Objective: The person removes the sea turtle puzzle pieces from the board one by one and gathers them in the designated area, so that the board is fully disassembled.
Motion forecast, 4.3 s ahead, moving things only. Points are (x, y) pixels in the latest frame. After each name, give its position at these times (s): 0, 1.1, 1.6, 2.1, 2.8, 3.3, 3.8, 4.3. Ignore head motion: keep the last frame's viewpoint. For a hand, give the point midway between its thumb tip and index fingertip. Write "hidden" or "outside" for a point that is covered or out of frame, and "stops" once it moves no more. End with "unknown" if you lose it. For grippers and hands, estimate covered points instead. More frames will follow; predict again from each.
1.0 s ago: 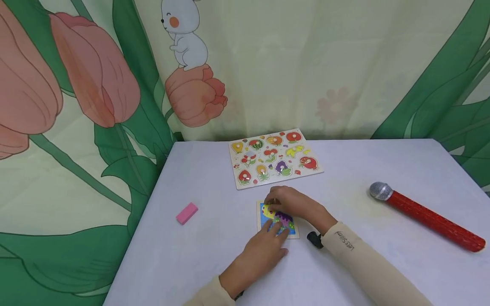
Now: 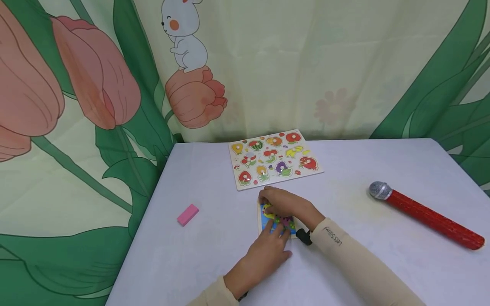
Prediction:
blue corner puzzle piece with yellow turtle head: (266, 208) (297, 194) (299, 195) hidden hidden hidden (300, 196) (300, 196)
blue and yellow edge puzzle piece: (277, 208) (277, 208) (277, 208) (277, 208) (275, 206) (275, 207) (309, 193) (311, 195)
right hand: (265, 211) (297, 192) (301, 194) (283, 201) (273, 211) (277, 210) (308, 193) (312, 195)

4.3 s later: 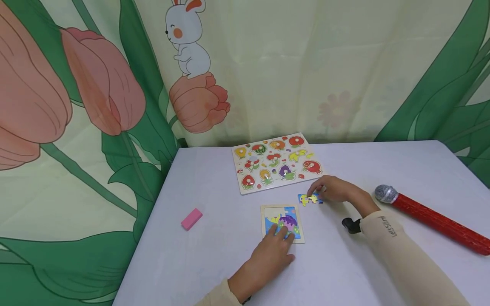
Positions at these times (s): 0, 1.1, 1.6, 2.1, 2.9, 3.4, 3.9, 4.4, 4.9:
blue corner puzzle piece with purple tip: (289, 212) (289, 212) (290, 211) (291, 210) (331, 194) stops
left hand: (297, 249) (297, 249) (297, 249) (297, 249) (297, 249) (297, 250) (297, 252) (304, 263) (304, 262)
right hand: (316, 199) (300, 205) (290, 218) (290, 212) (333, 193) (333, 195) (333, 195) (331, 193) (288, 208)

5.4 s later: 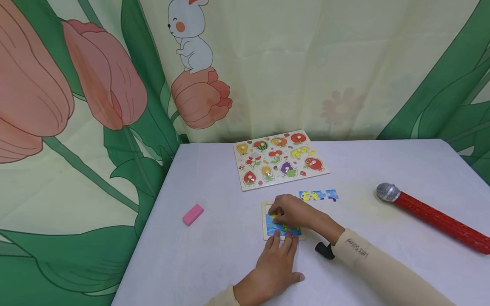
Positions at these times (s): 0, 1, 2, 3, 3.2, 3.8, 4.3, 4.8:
blue edge puzzle piece with turtle chin: (272, 218) (307, 208) (307, 209) hidden hidden (308, 209) stops
purple, green and yellow puzzle piece: (284, 219) (284, 219) (284, 219) (283, 218) (283, 217) (312, 201) (322, 209) (322, 209)
right hand: (274, 220) (310, 207) (309, 209) (286, 218) (285, 217) (315, 200) (327, 205) (326, 206)

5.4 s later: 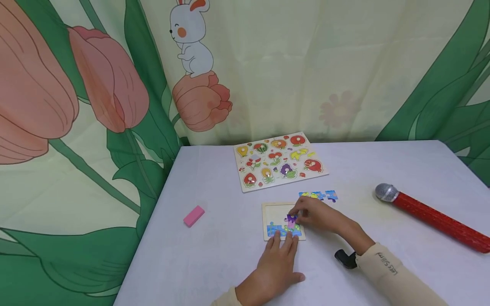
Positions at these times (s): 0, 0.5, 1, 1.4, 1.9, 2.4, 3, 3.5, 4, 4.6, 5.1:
purple shell edge puzzle piece: (292, 218) (292, 218) (321, 206) (338, 209) stops
blue water corner puzzle piece: (273, 229) (273, 229) (273, 229) (273, 229) (273, 229) (273, 229) (273, 229) (273, 229) (273, 230) (273, 230) (303, 219)
right hand: (297, 219) (297, 219) (325, 207) (343, 208) (343, 208) (344, 208) (319, 212) (276, 229) (276, 230) (276, 228) (306, 217)

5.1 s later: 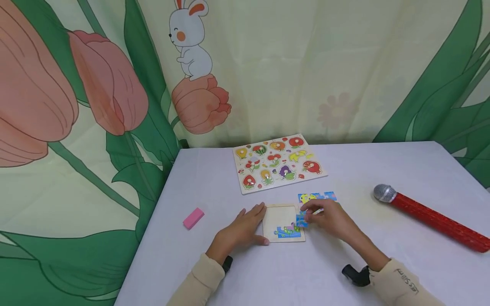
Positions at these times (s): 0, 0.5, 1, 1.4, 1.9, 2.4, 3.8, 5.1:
blue water corner puzzle piece: (302, 220) (311, 226) stops
blue edge puzzle piece with flipper: (284, 233) (284, 233) (284, 233) (282, 232) (282, 234) (312, 222) (327, 227) (327, 229)
blue corner puzzle piece with pink and green: (294, 232) (294, 232) (294, 232) (294, 232) (294, 232) (294, 232) (294, 232) (329, 223)
right hand: (305, 218) (316, 224) (306, 225) (287, 234) (288, 235) (318, 223) (325, 223) (331, 215)

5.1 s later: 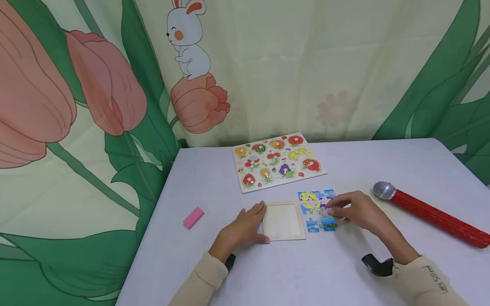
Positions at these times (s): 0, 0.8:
blue corner puzzle piece with pink and green: (329, 221) (344, 224)
right hand: (331, 213) (348, 220)

